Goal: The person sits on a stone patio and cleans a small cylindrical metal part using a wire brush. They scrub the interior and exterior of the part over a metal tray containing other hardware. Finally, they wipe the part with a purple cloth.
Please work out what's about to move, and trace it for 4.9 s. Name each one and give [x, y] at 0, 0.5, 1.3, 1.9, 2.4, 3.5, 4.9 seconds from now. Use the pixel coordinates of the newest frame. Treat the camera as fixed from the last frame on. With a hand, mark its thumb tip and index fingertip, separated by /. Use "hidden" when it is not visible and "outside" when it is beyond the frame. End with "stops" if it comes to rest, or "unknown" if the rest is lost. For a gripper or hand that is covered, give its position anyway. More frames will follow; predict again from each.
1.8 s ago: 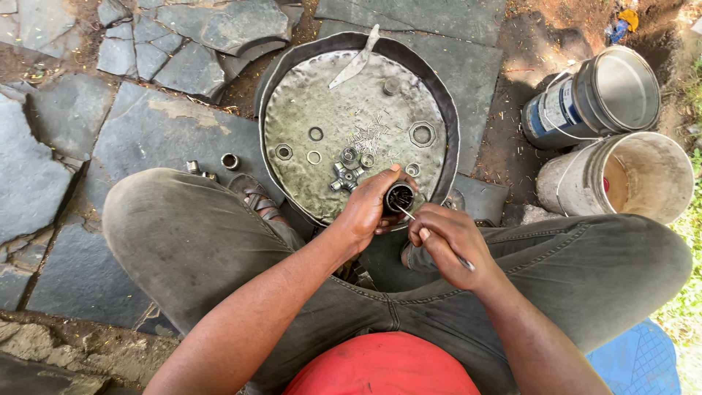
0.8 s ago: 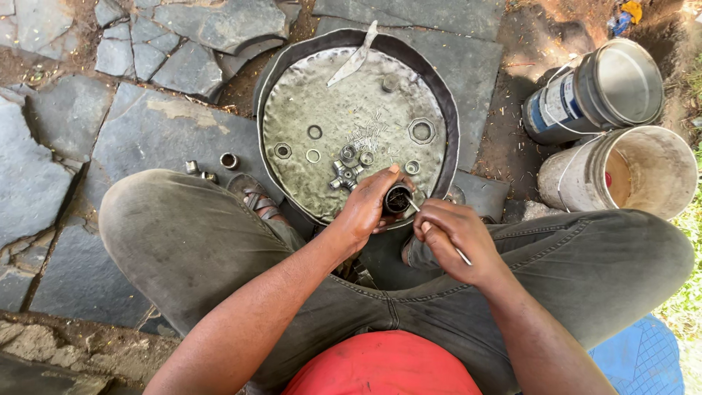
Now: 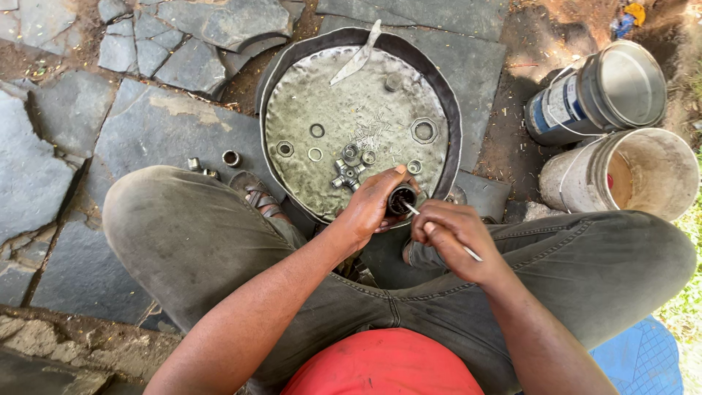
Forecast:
cylindrical metal bearing cup: [401, 200] [403, 204] [405, 216] [403, 204] [403, 209] [400, 200] [398, 200]
thin metal pick tool: [442, 232] [440, 237] [452, 232] [442, 237] [442, 236] [446, 236] [432, 246]
left hand: [399, 166]/[416, 190] [402, 171]/[415, 196] [410, 184]/[420, 202] [403, 170]/[418, 198] [407, 174]/[419, 199] [399, 169]/[414, 195] [395, 166]/[416, 196]
right hand: [429, 227]/[426, 236] [429, 238]/[431, 239] [440, 230]/[441, 240] [428, 232]/[426, 236] [426, 231]/[426, 235] [430, 227]/[427, 242] [417, 242]/[414, 240]

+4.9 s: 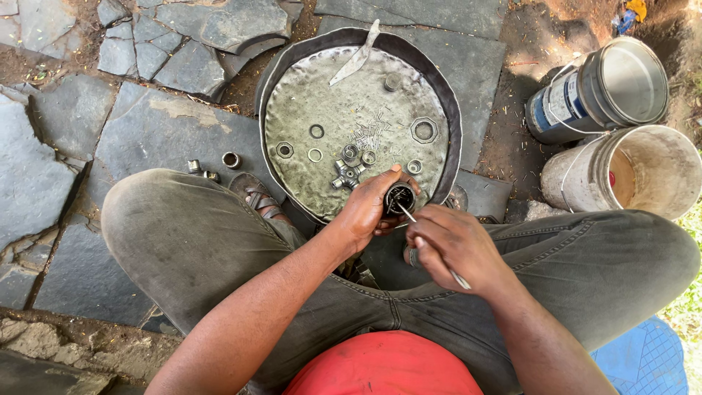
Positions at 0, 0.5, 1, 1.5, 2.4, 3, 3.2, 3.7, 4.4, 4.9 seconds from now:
thin metal pick tool: [433, 245] [439, 237] [449, 234] [447, 238] [447, 242] [454, 231] [451, 245] [443, 236] stops
right hand: [418, 241]/[416, 239] [424, 234]/[424, 233] [438, 233]/[433, 239] [431, 234]/[431, 239] [430, 237]/[429, 242] [440, 224]/[431, 235] [433, 240]/[434, 244] [426, 227]/[417, 234] [432, 226]/[426, 232] [425, 230]/[422, 237]

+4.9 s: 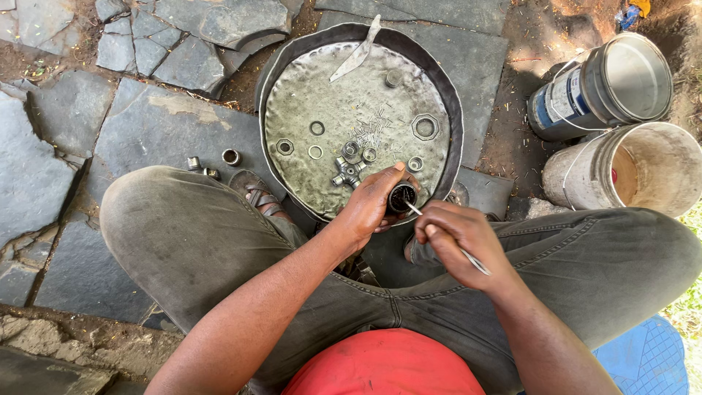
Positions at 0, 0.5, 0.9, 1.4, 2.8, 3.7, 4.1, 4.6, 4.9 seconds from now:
cylindrical metal bearing cup: [401, 197] [402, 199] [402, 199] [401, 201] [407, 212] [404, 204] stops
thin metal pick tool: [446, 237] [444, 233] [443, 236] [449, 233] [453, 235] [446, 240] [432, 246] [443, 241] [453, 234]
left hand: [400, 163]/[417, 190] [398, 163]/[414, 188] [401, 165]/[416, 191] [399, 166]/[415, 191] [412, 178]/[422, 206] [405, 172]/[418, 197] [402, 167]/[417, 194] stops
right hand: [428, 227]/[425, 235] [429, 228]/[424, 230] [425, 231]/[423, 235] [433, 227]/[430, 235] [433, 228]/[429, 235] [429, 232]/[426, 235] [412, 237]/[411, 238] [424, 234]/[423, 236] [438, 228]/[431, 234]

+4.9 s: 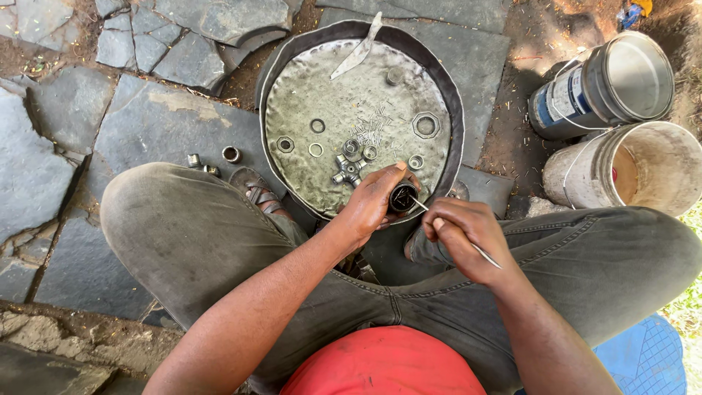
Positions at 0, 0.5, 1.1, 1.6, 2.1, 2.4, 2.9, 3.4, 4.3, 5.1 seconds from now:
thin metal pick tool: [454, 232] [443, 233] [460, 210] [457, 222] [442, 238] [426, 243] [442, 238] [457, 230] [445, 243] [429, 245]
right hand: [439, 225]/[433, 231] [429, 226]/[426, 228] [448, 199]/[437, 218] [445, 219]/[436, 233] [423, 228]/[423, 234] [412, 240]/[411, 233] [423, 229]/[419, 233] [435, 221]/[430, 235] [425, 234]/[424, 236] [411, 233]/[404, 222]

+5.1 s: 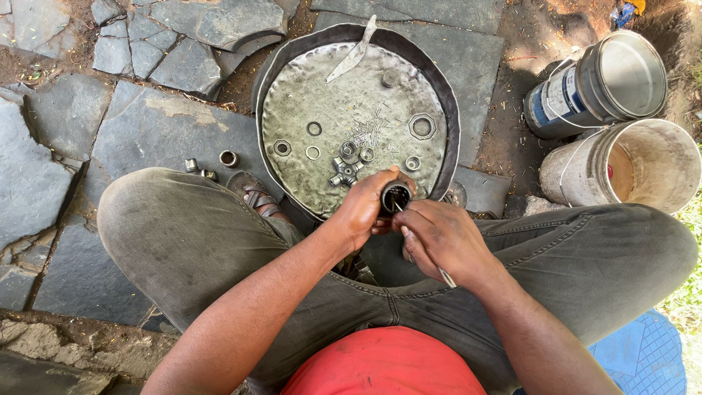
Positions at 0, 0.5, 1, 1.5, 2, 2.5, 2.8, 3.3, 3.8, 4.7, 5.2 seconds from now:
thin metal pick tool: [424, 245] [439, 231] [442, 228] [443, 232] [421, 233] [434, 235] [444, 224] [442, 234] [441, 235] [438, 240] [445, 218]
left hand: [391, 167]/[410, 192] [378, 158]/[401, 179] [377, 157]/[400, 179] [391, 165]/[407, 182] [379, 158]/[400, 180] [385, 159]/[407, 191] [385, 156]/[406, 189] [383, 153]/[401, 191] [387, 157]/[403, 195] [400, 171]/[408, 205] [387, 164]/[407, 184]
right hand: [406, 233]/[399, 222] [418, 220]/[414, 216] [423, 218]/[416, 213] [417, 220]/[415, 229] [403, 235]/[397, 214] [406, 233]/[399, 222] [422, 222]/[408, 216] [420, 229]/[410, 223] [416, 229]/[410, 230] [408, 232]/[410, 243] [427, 218]/[426, 206]

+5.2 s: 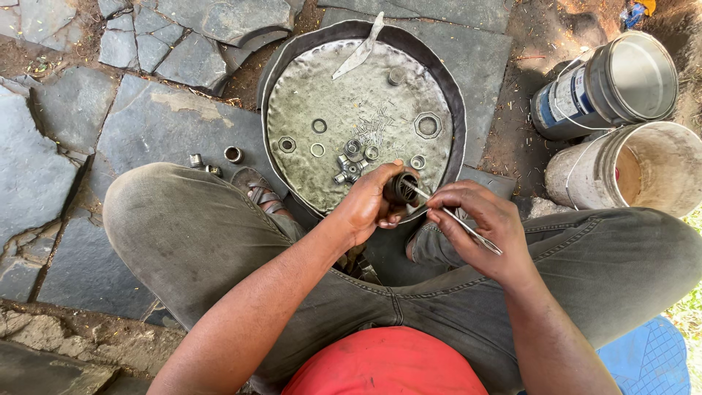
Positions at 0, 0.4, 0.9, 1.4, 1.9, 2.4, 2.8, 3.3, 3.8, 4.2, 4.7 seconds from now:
cylindrical metal bearing cup: [401, 188] [402, 182] [402, 195] [408, 214] [406, 210] [405, 205] [403, 200] [396, 187] stops
thin metal pick tool: [452, 217] [461, 209] [458, 201] [466, 194] [474, 216] [467, 229] [446, 236] [422, 237] [435, 231] [446, 216] [454, 189]
left hand: [395, 162]/[414, 183] [394, 150]/[412, 185] [399, 155]/[405, 201] [419, 177]/[404, 221] [416, 171]/[408, 219] [411, 167]/[402, 209] [406, 163]/[403, 203] [389, 154]/[407, 187] [384, 153]/[403, 179] [390, 159]/[407, 179] [388, 157]/[408, 186]
right hand: [434, 217]/[434, 204] [448, 208]/[446, 196] [444, 200]/[435, 189] [454, 194]/[438, 200] [463, 219]/[450, 214] [445, 231]/[441, 221] [422, 235]/[421, 221] [415, 240]/[403, 216] [415, 226]/[412, 211] [424, 207]/[423, 198] [450, 185]/[429, 188]

